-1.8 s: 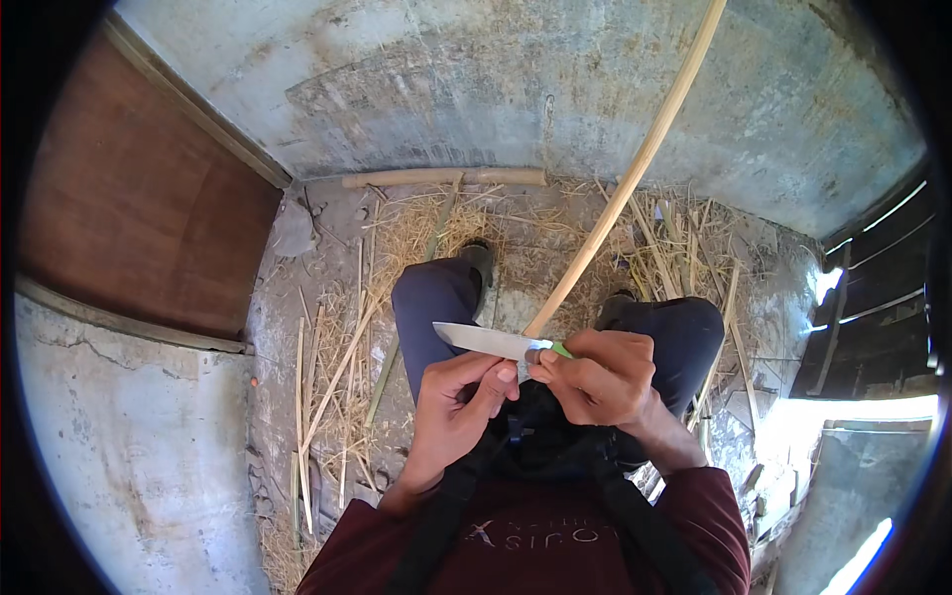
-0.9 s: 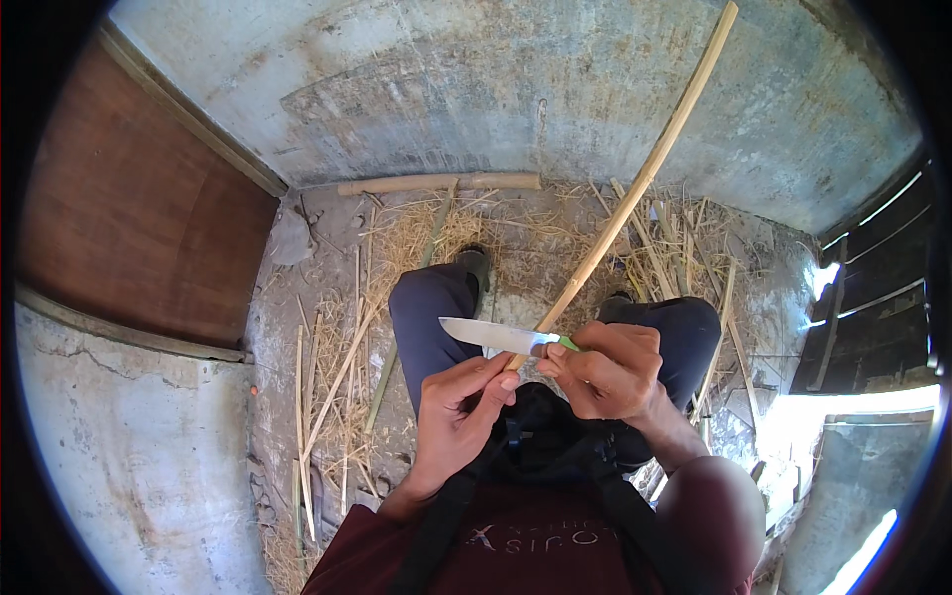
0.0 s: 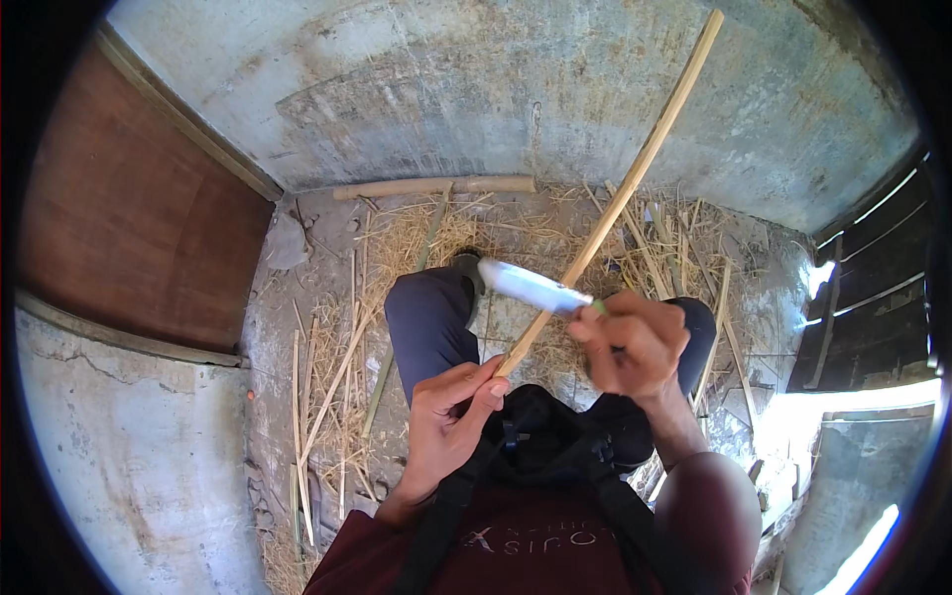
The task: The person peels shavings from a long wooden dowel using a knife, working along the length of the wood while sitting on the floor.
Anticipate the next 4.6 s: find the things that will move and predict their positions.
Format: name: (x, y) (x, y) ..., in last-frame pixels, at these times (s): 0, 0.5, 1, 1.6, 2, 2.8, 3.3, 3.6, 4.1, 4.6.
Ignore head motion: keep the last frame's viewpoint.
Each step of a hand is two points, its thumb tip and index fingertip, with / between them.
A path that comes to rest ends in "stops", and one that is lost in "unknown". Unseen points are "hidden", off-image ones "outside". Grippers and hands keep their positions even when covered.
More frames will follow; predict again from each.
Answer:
long pale wooden stick: (620, 199) (622, 205) (595, 192) (609, 192) (617, 186) (620, 195) (614, 201) (607, 203) (564, 231) (554, 211)
green-handled knife: (565, 299) (534, 337) (523, 357) (554, 325) (534, 339) (542, 330) (546, 325) (550, 318) (603, 230) (591, 219)
left hand: (501, 385)/(504, 356) (503, 386)/(507, 368) (503, 378)/(515, 375) (505, 378)/(513, 370) (507, 381)/(515, 372) (503, 379)/(510, 368) (500, 379)/(506, 369) (495, 378)/(502, 370) (474, 387)/(483, 385) (468, 382)/(476, 381)
right hand: (572, 317)/(595, 318) (546, 355)/(568, 349) (533, 378)/(548, 363) (555, 347)/(576, 340) (545, 356)/(563, 343) (549, 347)/(565, 335) (552, 338)/(564, 329) (557, 330)/(573, 321) (613, 249)/(630, 259) (600, 244)/(619, 250)

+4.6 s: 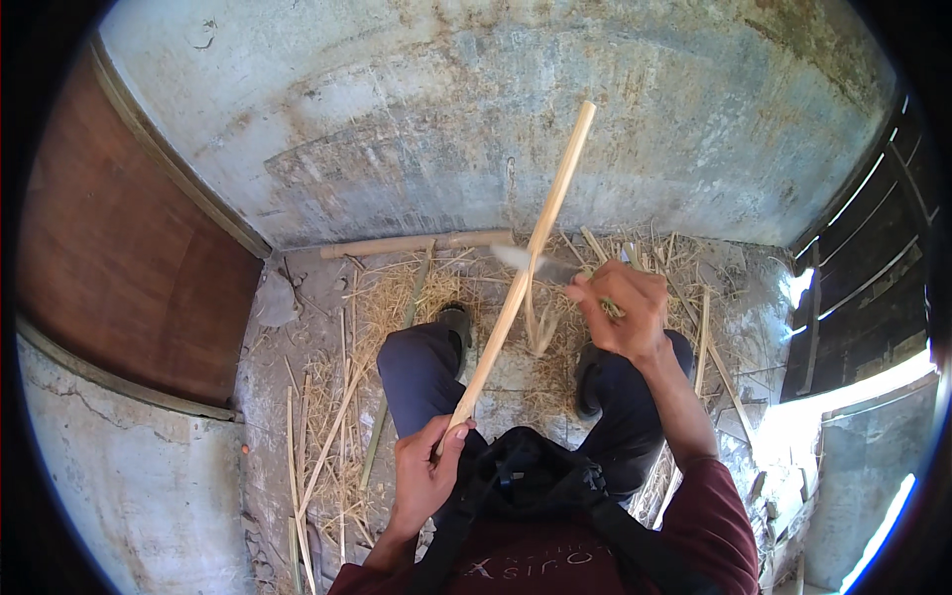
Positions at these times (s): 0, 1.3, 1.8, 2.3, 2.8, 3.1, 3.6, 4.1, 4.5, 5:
long pale wooden stick: (528, 266) (534, 260) (523, 277) (524, 280) (525, 286) (465, 293) (481, 257) (563, 227) (571, 214) (576, 218)
green-handled knife: (559, 271) (562, 239) (611, 174) (583, 182) (616, 178) (616, 197) (616, 236) (506, 355) (495, 384) (499, 384)
left hand: (460, 427)/(468, 425) (460, 425)/(466, 422) (450, 432)/(457, 433) (455, 432)/(461, 434) (456, 433)/(462, 437) (424, 424)/(424, 427) (432, 400)/(448, 404) (470, 399)/(488, 388) (477, 408)/(488, 392) (482, 410)/(494, 397)
right hand: (570, 293)/(587, 296) (568, 254)/(584, 254) (609, 181)/(622, 185) (591, 193)/(603, 192) (616, 172)/(623, 175) (652, 207)/(663, 207) (622, 252)/(631, 242) (513, 384)/(526, 356) (502, 405)/(504, 384) (505, 405)/(509, 384)

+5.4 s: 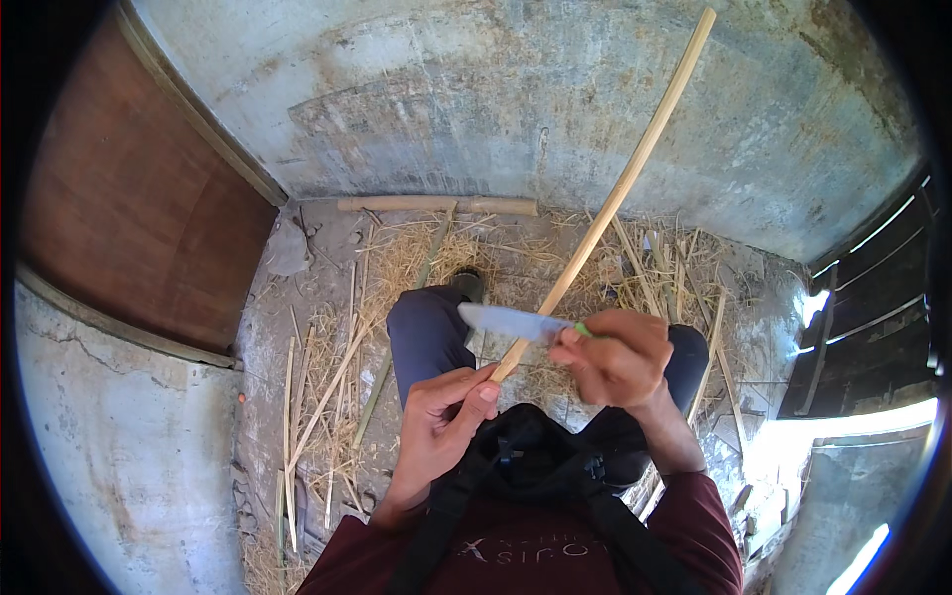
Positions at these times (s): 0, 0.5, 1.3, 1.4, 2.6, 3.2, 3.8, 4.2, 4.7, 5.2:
long pale wooden stick: (613, 202) (621, 209) (623, 220) (622, 221) (601, 238) (625, 250) (629, 239) (635, 239) (602, 244) (601, 262)
green-handled knife: (547, 329) (548, 326) (560, 319) (565, 314) (567, 302) (556, 334) (573, 322) (567, 334) (617, 270) (610, 265)
left hand: (494, 386)/(504, 366) (496, 391)/(504, 369) (495, 402)/(505, 382) (494, 403)/(504, 381) (487, 408)/(491, 400) (513, 403)/(511, 414) (511, 394)/(502, 400) (512, 393)/(501, 397) (494, 396)/(483, 408) (490, 401)/(480, 407)
right hand: (544, 354)/(562, 336) (554, 349)/(571, 330) (569, 339)/(587, 324) (571, 335)/(589, 320) (576, 318)/(594, 319) (559, 355)/(576, 339) (574, 342)/(597, 332) (569, 350)/(589, 340) (612, 297)/(634, 296) (614, 283)/(632, 282)

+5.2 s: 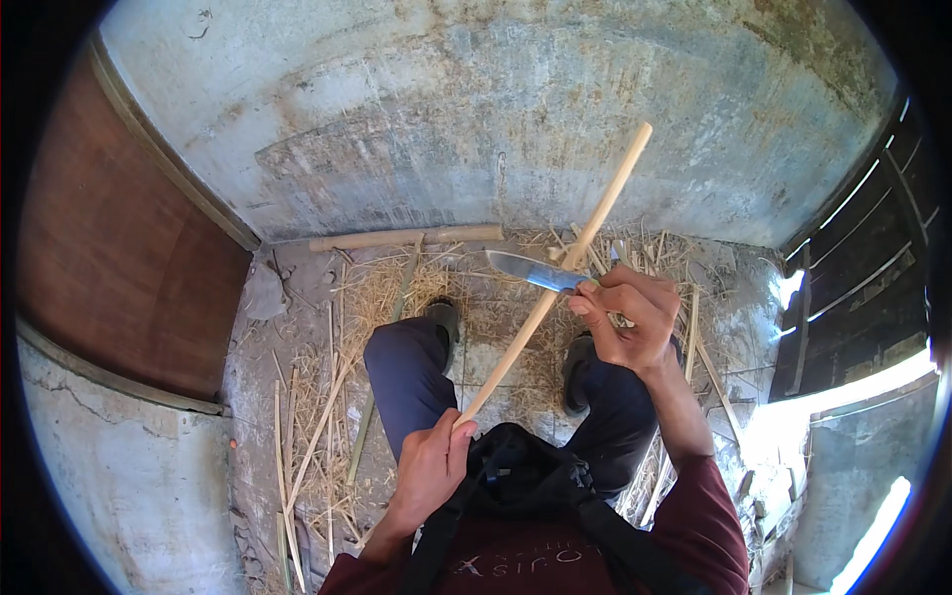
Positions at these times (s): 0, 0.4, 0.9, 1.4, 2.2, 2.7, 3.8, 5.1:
long pale wooden stick: (559, 278) (564, 276) (550, 276) (548, 282) (496, 299) (484, 281) (571, 283) (579, 256)
green-handled knife: (564, 280) (581, 255) (617, 208) (596, 208) (666, 173) (670, 214) (587, 272) (517, 386)
left hand: (468, 422)/(460, 428) (467, 428)/(457, 437) (459, 429)/(451, 437) (461, 430)/(452, 440) (431, 433)/(428, 446) (439, 412)/(439, 421) (494, 393)/(506, 409) (500, 401)/(505, 386)
right hand: (570, 297)/(586, 293) (587, 274)/(606, 273) (624, 228)/(639, 238) (604, 221)/(621, 226) (660, 174)/(670, 185) (669, 226)/(670, 219) (562, 298)/(607, 243) (518, 406)/(528, 390)

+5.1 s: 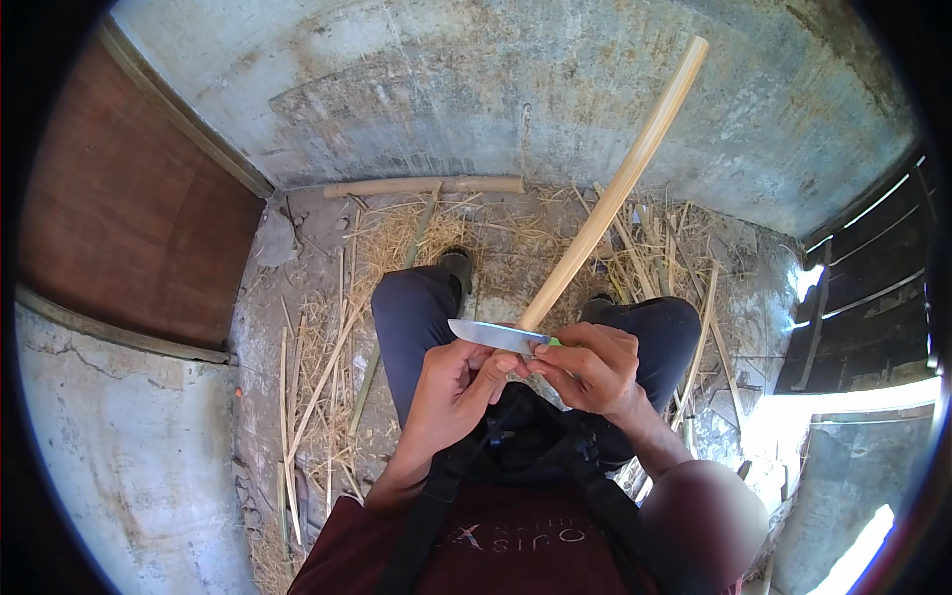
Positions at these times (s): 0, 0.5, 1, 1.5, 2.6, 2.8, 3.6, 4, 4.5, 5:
long pale wooden stick: (607, 208) (604, 201) (595, 199) (595, 200) (591, 201) (590, 200) (599, 205) (592, 201) (601, 208) (609, 213)
left hand: (511, 357)/(517, 341) (508, 353)/(518, 337) (509, 351)/(522, 341) (506, 352)/(518, 344) (507, 350)/(521, 359) (508, 344)/(517, 365) (508, 347)/(522, 366) (502, 343)/(513, 372) (512, 348)/(521, 368) (505, 342)/(503, 377)

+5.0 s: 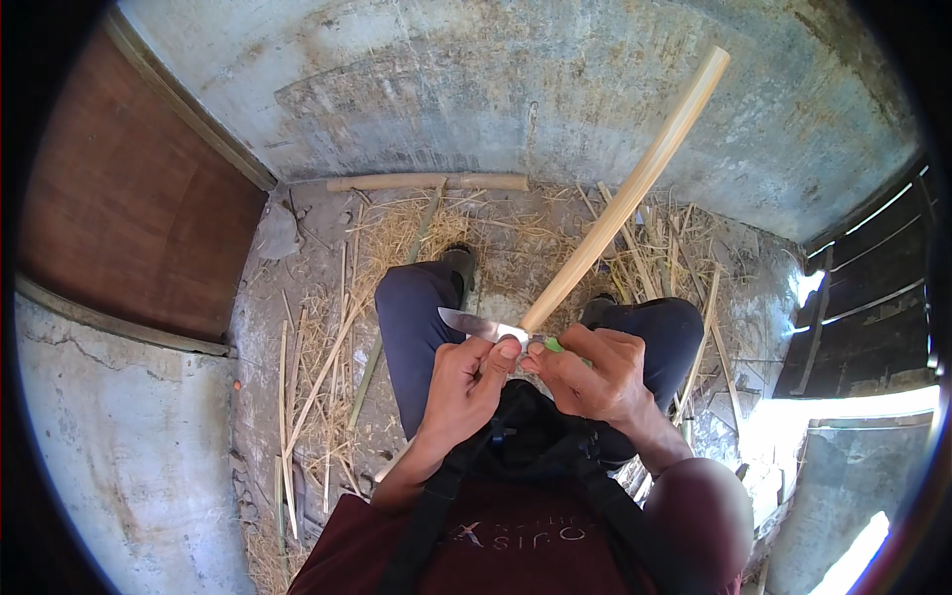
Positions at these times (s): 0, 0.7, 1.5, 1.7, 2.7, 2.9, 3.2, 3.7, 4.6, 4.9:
long pale wooden stick: (617, 213) (617, 217) (594, 223) (587, 235) (581, 251) (574, 252) (509, 258) (552, 224) (595, 196) (587, 191)
green-handled knife: (524, 338) (531, 338) (596, 275) (630, 245) (665, 162) (679, 153) (714, 197) (699, 214) (520, 333) (517, 338)
left hand: (511, 339)/(509, 373) (526, 358)/(523, 354) (510, 366)/(485, 381) (504, 368)/(478, 388) (494, 375)/(473, 394) (487, 379)/(465, 398) (455, 371)/(442, 394) (476, 353)/(476, 365) (496, 349)/(508, 355) (504, 353)/(526, 339)
right hand: (529, 359)/(549, 360) (540, 356)/(544, 350) (603, 297)/(627, 303) (629, 269)/(648, 269) (662, 178)/(671, 183) (686, 158)/(693, 165) (704, 191)/(713, 198) (692, 223)/(699, 213) (524, 357)/(536, 344) (520, 363)/(533, 351)

